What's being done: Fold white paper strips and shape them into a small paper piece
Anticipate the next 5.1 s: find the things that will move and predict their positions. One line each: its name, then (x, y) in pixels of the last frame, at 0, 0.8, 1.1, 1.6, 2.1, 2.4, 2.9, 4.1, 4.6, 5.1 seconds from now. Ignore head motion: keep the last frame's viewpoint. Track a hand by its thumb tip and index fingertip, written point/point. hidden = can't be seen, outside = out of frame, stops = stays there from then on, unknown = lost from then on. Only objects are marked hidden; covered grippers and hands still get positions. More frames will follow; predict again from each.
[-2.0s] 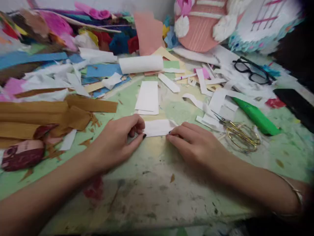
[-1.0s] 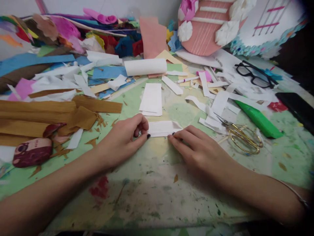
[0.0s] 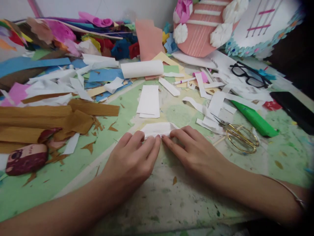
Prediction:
left hand: (152, 149)/(159, 138) (145, 152)/(160, 136) (143, 153)/(154, 137) (137, 150)/(143, 144) (138, 147)/(143, 142) (138, 145)/(140, 147) (140, 144)/(146, 141) (139, 149)/(141, 143) (142, 144)/(137, 142) (138, 146)/(141, 143)
right hand: (174, 148)/(164, 136) (177, 152)/(168, 137) (180, 151)/(172, 139) (181, 151)/(174, 141) (182, 145)/(174, 141) (181, 143)/(175, 141) (181, 142)/(174, 140) (182, 142)/(178, 144) (178, 143)/(180, 140) (151, 117)/(146, 113)

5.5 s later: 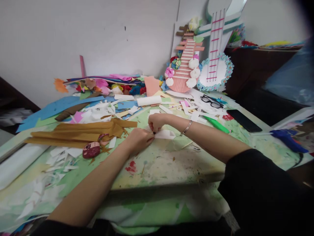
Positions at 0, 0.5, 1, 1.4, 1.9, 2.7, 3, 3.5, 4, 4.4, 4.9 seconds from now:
folded white paper strip: (163, 134) (162, 135) (160, 128) (162, 129) stops
left hand: (152, 138)/(150, 142) (149, 129)/(151, 130) (156, 135)/(152, 123) (153, 131)/(152, 131) (155, 133)/(157, 133) (155, 132)/(157, 133) (155, 132)/(157, 133) (155, 133)/(155, 135) stops
right hand: (157, 133)/(153, 131) (156, 129)/(154, 127) (172, 130)/(170, 126) (173, 132)/(171, 130) (176, 132)/(171, 131) (174, 131)/(171, 132) stops

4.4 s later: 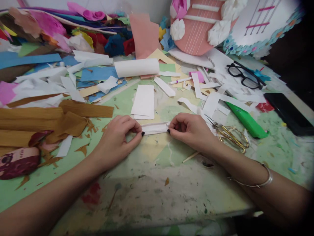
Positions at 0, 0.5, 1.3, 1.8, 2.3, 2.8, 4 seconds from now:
left hand: (141, 132)/(139, 135) (141, 132)/(139, 135) (142, 132)/(139, 135) (140, 133)/(143, 134) (143, 143)/(147, 138) (144, 147)/(154, 133) (141, 142)/(146, 136)
right hand: (172, 131)/(171, 131) (172, 131)/(170, 131) (171, 130)/(170, 132) (173, 130)/(168, 129) (171, 141)/(166, 138) (169, 146)/(161, 133) (172, 133)/(167, 135)

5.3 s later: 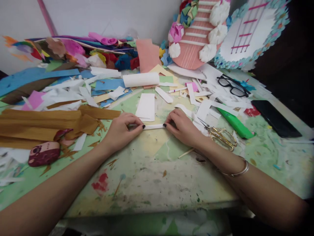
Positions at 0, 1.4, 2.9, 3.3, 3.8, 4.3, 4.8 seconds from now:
left hand: (143, 125)/(142, 128) (144, 128)/(143, 128) (148, 133)/(157, 130) (148, 136)/(152, 130) (144, 147)/(149, 136) (144, 149)/(153, 135) (145, 144)/(153, 131)
right hand: (167, 124)/(167, 125) (169, 126)/(164, 124) (170, 128)/(165, 128) (164, 138)/(158, 130) (165, 144)/(158, 131) (166, 144)/(157, 132) (167, 144)/(158, 133)

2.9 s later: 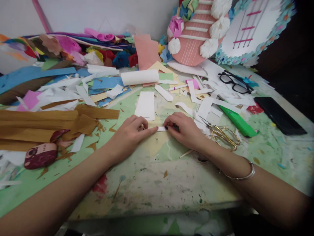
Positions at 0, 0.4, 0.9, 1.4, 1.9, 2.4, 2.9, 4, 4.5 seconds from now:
folded white paper strip: (158, 129) (155, 129) (152, 130) (151, 129) (151, 129) (150, 131) (151, 131) (161, 135) (161, 137)
left hand: (148, 132)/(157, 130) (148, 136)/(152, 130) (144, 147)/(149, 135) (144, 149)/(153, 134) (145, 145)/(153, 131) (146, 133)/(147, 127) (146, 132)/(147, 131) (160, 150)/(157, 139) (156, 149)/(165, 131)
right hand: (170, 127)/(165, 128) (165, 137)/(159, 129) (166, 144)/(158, 131) (166, 144)/(157, 131) (168, 144)/(158, 132) (163, 134)/(158, 133) (167, 129)/(162, 129) (169, 123)/(173, 110) (170, 121)/(171, 116)

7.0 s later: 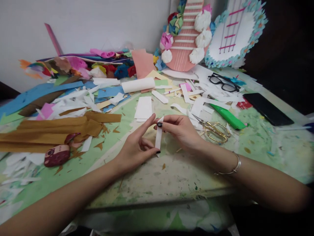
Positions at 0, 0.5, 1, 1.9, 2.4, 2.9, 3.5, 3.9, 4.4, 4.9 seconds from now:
folded white paper strip: (159, 136) (160, 132) (161, 128) (158, 123) (181, 110) (176, 101) stops
white paper rectangle: (144, 108) (144, 108) (144, 108) (144, 108) (144, 108) (144, 108) (143, 108) (147, 115) (153, 124) (139, 111)
white paper rectangle: hidden hidden hidden hidden hidden hidden hidden (149, 116) (155, 126) (153, 126)
left hand: (161, 150)/(154, 114) (159, 143)/(160, 143) (157, 138)/(155, 140) (145, 132)/(149, 134) (136, 122)/(144, 113) (135, 119)/(142, 117) (134, 117)/(137, 118) (145, 129)/(147, 130) (147, 136)/(146, 138) (134, 120)/(130, 120)
right hand: (158, 125)/(155, 123) (165, 118)/(162, 115) (169, 117)/(170, 115) (170, 114)/(169, 112) (181, 100)/(181, 97) (184, 108)/(179, 101) (163, 123)/(164, 126) (165, 129)/(168, 130) (171, 126)/(167, 127) (171, 123)/(174, 131)

